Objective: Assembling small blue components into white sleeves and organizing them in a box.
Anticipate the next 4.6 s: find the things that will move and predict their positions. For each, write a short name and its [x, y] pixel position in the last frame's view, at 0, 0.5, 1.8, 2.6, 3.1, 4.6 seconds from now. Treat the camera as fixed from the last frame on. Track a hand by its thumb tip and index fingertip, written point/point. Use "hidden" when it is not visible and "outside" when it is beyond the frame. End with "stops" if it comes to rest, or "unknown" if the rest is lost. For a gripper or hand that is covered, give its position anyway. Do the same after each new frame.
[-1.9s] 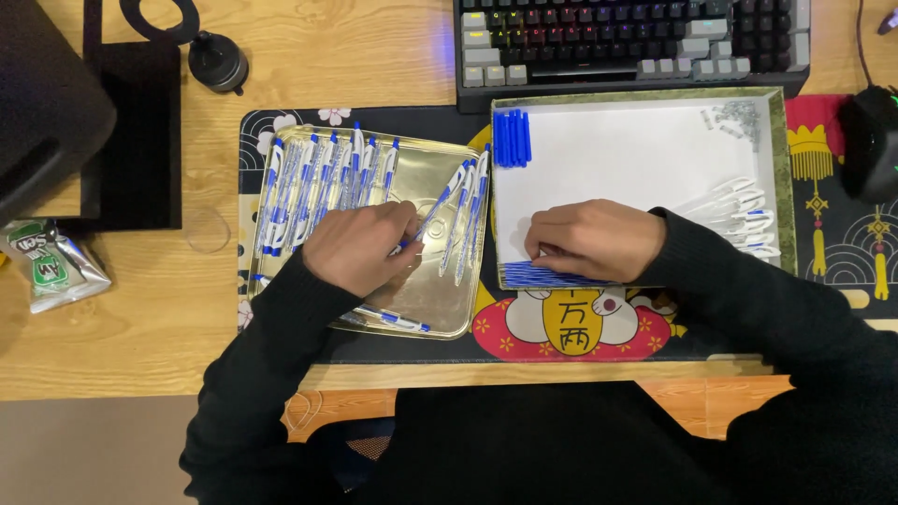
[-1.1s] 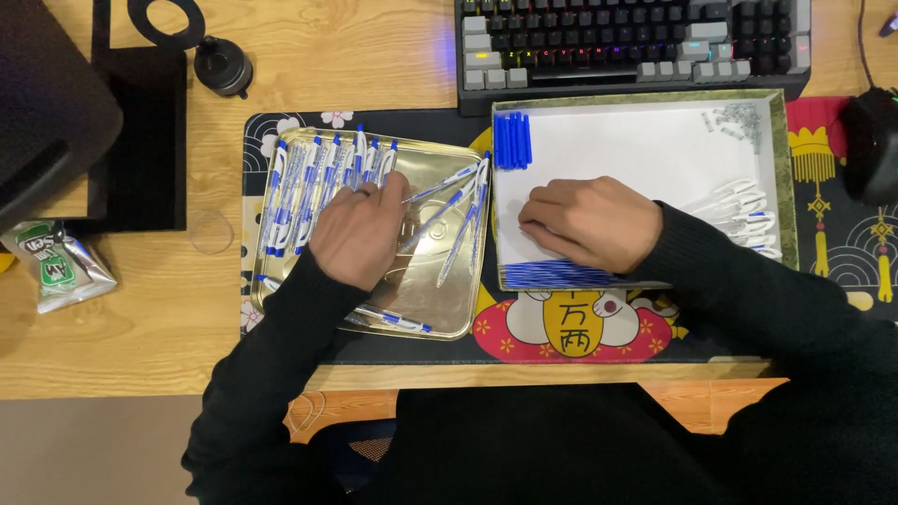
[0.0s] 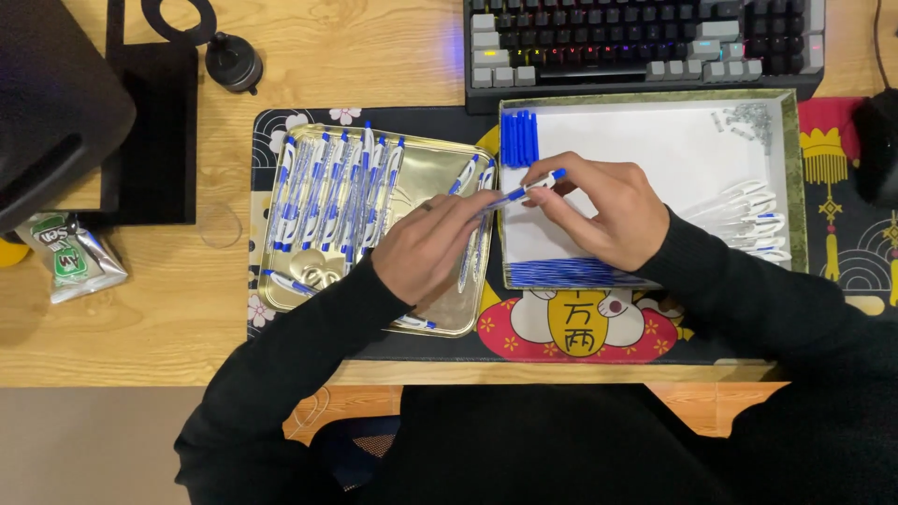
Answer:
clear pen with white and blue clip: [508, 198] [484, 211] [482, 208] [477, 207] [477, 209] [480, 225]
left hand: [475, 223]/[499, 194] [476, 230]/[498, 183] [479, 229]/[489, 178] [473, 226]/[483, 175] [473, 223]/[487, 173] [458, 235]/[494, 201]
right hand: [539, 193]/[525, 179] [524, 239]/[509, 230] [487, 290]/[505, 286] [482, 284]/[500, 282] [504, 266]/[522, 291] [537, 165]/[548, 211]

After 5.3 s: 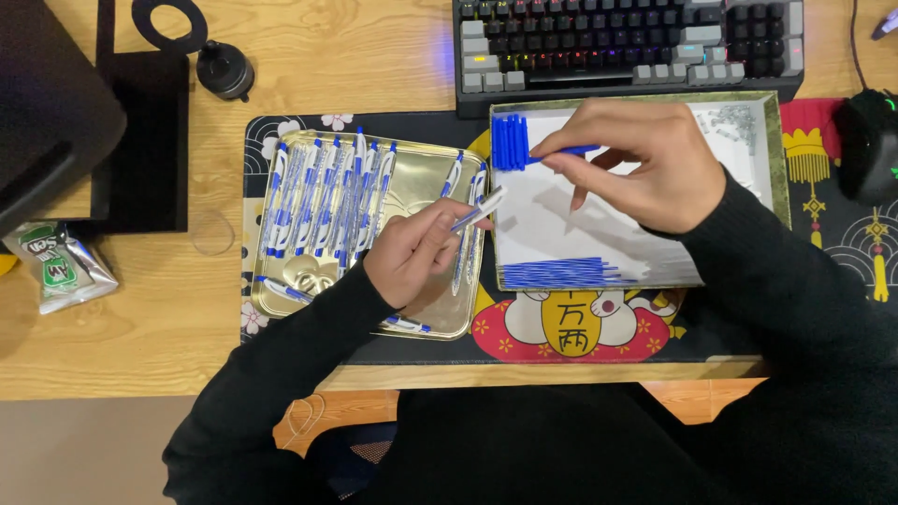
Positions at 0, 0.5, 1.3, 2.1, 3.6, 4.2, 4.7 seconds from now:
clear pen with white and blue clip: [463, 222] [459, 216] [463, 220] [471, 223] [452, 194] [434, 183] [436, 185]
short blue pen plunger: [572, 150] [550, 145] [528, 139] stops
thin blue ink refill: hidden hidden hidden hidden hidden [564, 144] [609, 119]
left hand: [441, 217]/[485, 219] [438, 213]/[479, 209] [445, 221]/[478, 210] [451, 226]/[482, 212] [439, 193]/[461, 187] [411, 179]/[436, 166] [418, 183]/[438, 169]
right hand: [544, 152]/[534, 153] [559, 146]/[554, 139] [534, 178]/[527, 143] [527, 166]/[529, 138] [526, 190]/[514, 186] [641, 151]/[618, 128] [689, 127]/[665, 98]

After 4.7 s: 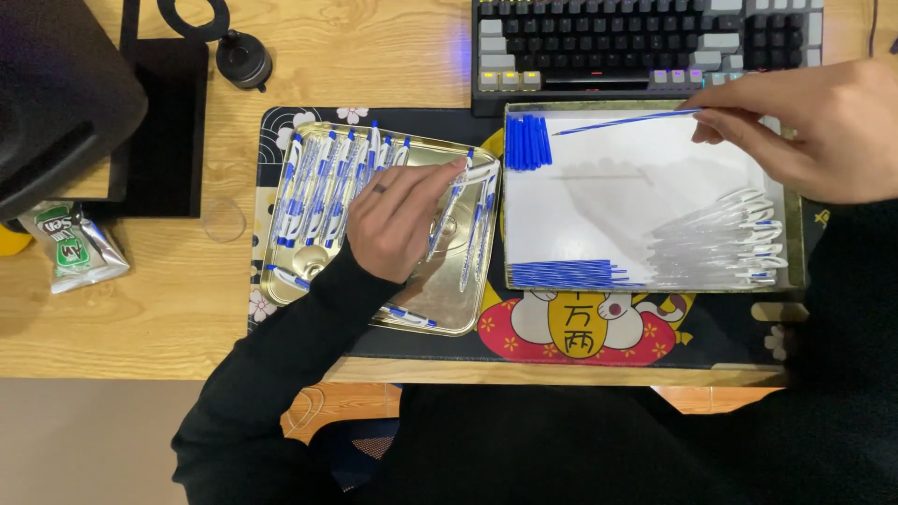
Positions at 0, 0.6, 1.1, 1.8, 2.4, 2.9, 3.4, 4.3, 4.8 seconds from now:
clear pen with white and blue clip: [452, 181] [456, 186] [460, 189] [478, 207] [506, 229] [505, 247] [502, 253] [518, 251] [547, 264]
thin blue ink refill: [626, 122] [583, 181] [558, 228] [558, 268] hidden hidden hidden hidden hidden
left hand: [433, 178]/[454, 165] [436, 184]/[458, 168] [446, 185]/[465, 170] [459, 209]/[486, 192] [489, 230]/[517, 226] [507, 267]/[525, 256] [502, 264]/[527, 255] [509, 254]/[524, 235] [520, 273]/[534, 244]
right hand: [706, 132]/[683, 104] [649, 182]/[630, 166] [608, 225]/[589, 213] [555, 267]/[547, 265] [555, 251]/[545, 233] [544, 261]/[545, 250] [580, 228]/[574, 223] [715, 141]/[711, 128] [555, 270]/[544, 257]

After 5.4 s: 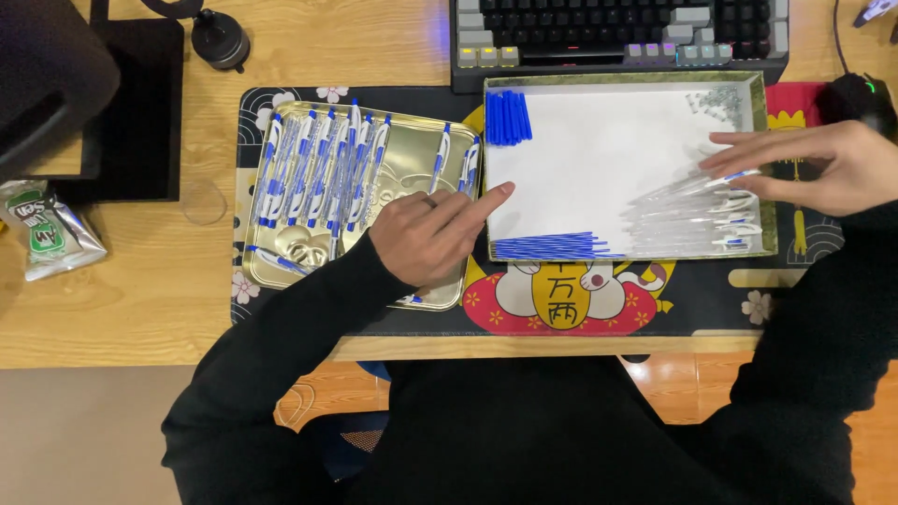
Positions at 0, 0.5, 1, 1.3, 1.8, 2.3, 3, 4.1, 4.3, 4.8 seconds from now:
clear pen with white and blue clip: [438, 167] [438, 167] [438, 167] [435, 160] [434, 170] [437, 171] [511, 179] [504, 182] [505, 180] [515, 179]
left hand: [472, 220]/[502, 191] [458, 207]/[488, 171] [450, 191]/[460, 161] [451, 188]/[452, 170] [427, 177]/[427, 125] [445, 185]/[450, 161] [508, 184]/[528, 155] [509, 189]/[524, 159] [502, 191]/[523, 158] [500, 187]/[533, 153]
right hand: [749, 196]/[711, 174] [699, 184]/[674, 179] [675, 179]/[666, 181] [664, 177]/[663, 177] [647, 167]/[640, 161] [569, 200]/[565, 198] [535, 230]/[527, 222] [528, 239]/[518, 228] [529, 243]/[517, 235] [577, 189]/[544, 208]

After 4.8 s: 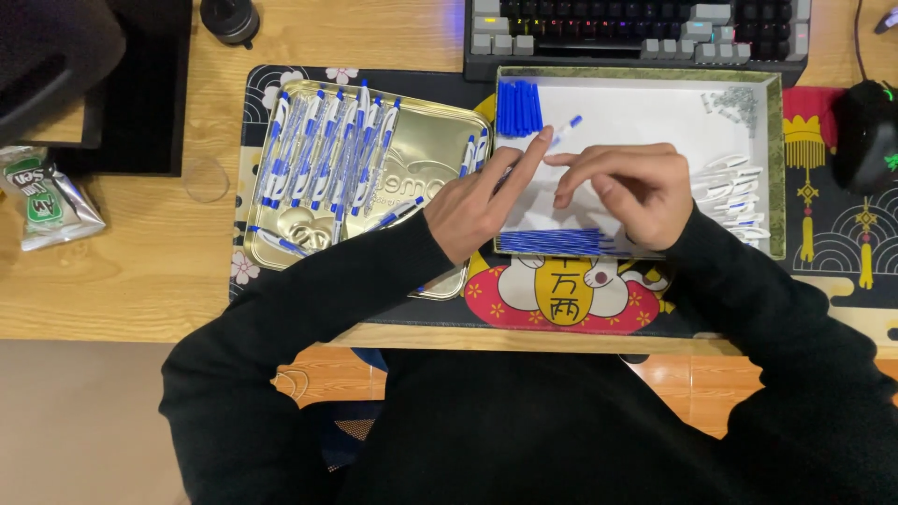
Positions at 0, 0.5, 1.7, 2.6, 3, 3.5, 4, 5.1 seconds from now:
clear pen with white and blue clip: [539, 153] [551, 189] [505, 160] [509, 168] [510, 168] [510, 169] [513, 168] [497, 151]
short blue pen plunger: hidden hidden [561, 108] [545, 111] [536, 107] stops
left hand: [510, 175]/[547, 140] [526, 191]/[570, 172] [495, 183]/[508, 145] [489, 183]/[519, 151] [490, 179]/[520, 152] [488, 180]/[522, 152] [490, 180]/[523, 153] [494, 157]/[514, 149]
right hand: [592, 177]/[556, 197] [588, 138]/[605, 199] [567, 122]/[564, 110] [547, 147]/[545, 119] [550, 154]/[540, 117] [549, 142]/[545, 109] [544, 155]/[538, 119] [542, 161]/[528, 148]

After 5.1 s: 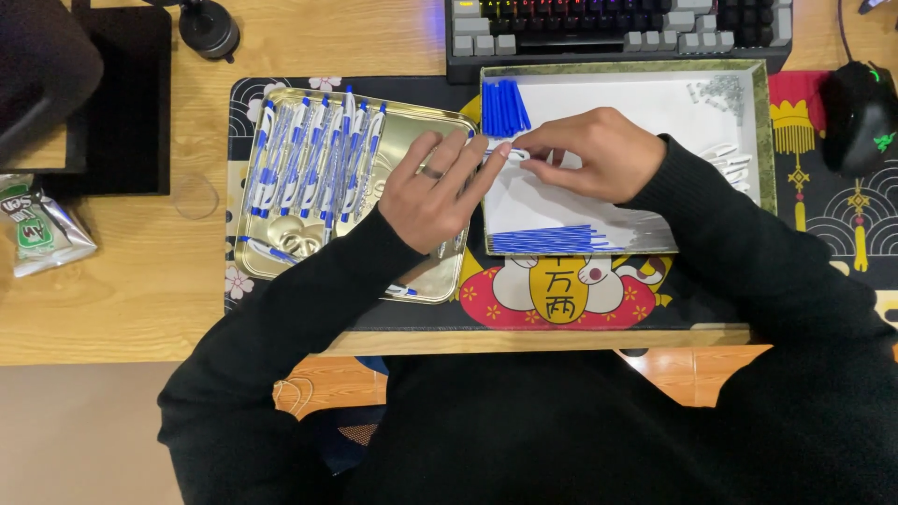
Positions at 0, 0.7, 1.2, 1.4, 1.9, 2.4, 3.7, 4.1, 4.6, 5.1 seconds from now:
clear pen with white and blue clip: [484, 154] [476, 136] [480, 149] [484, 154] [495, 166] [497, 169] [494, 168] [496, 169] [501, 172] [502, 177]
thin blue ink refill: hidden [554, 123] [562, 128] [561, 131] [559, 145] [559, 150] [538, 234] stops
left hand: [481, 161]/[500, 152] [448, 135]/[490, 117] [454, 155]/[516, 133] [453, 155]/[520, 141] [489, 177]/[524, 156] [484, 178]/[526, 156] [485, 183]/[534, 162] [487, 185]/[537, 165] [486, 184]/[548, 169] [491, 180]/[529, 163]
right hand: [530, 162]/[515, 150] [602, 129]/[569, 111] [627, 130]/[591, 114] [625, 138]/[591, 120] [625, 143]/[591, 129] [623, 148]/[588, 136] [534, 231]/[535, 226] [527, 233]/[530, 228] [555, 174]/[560, 167] [545, 188]/[540, 175]

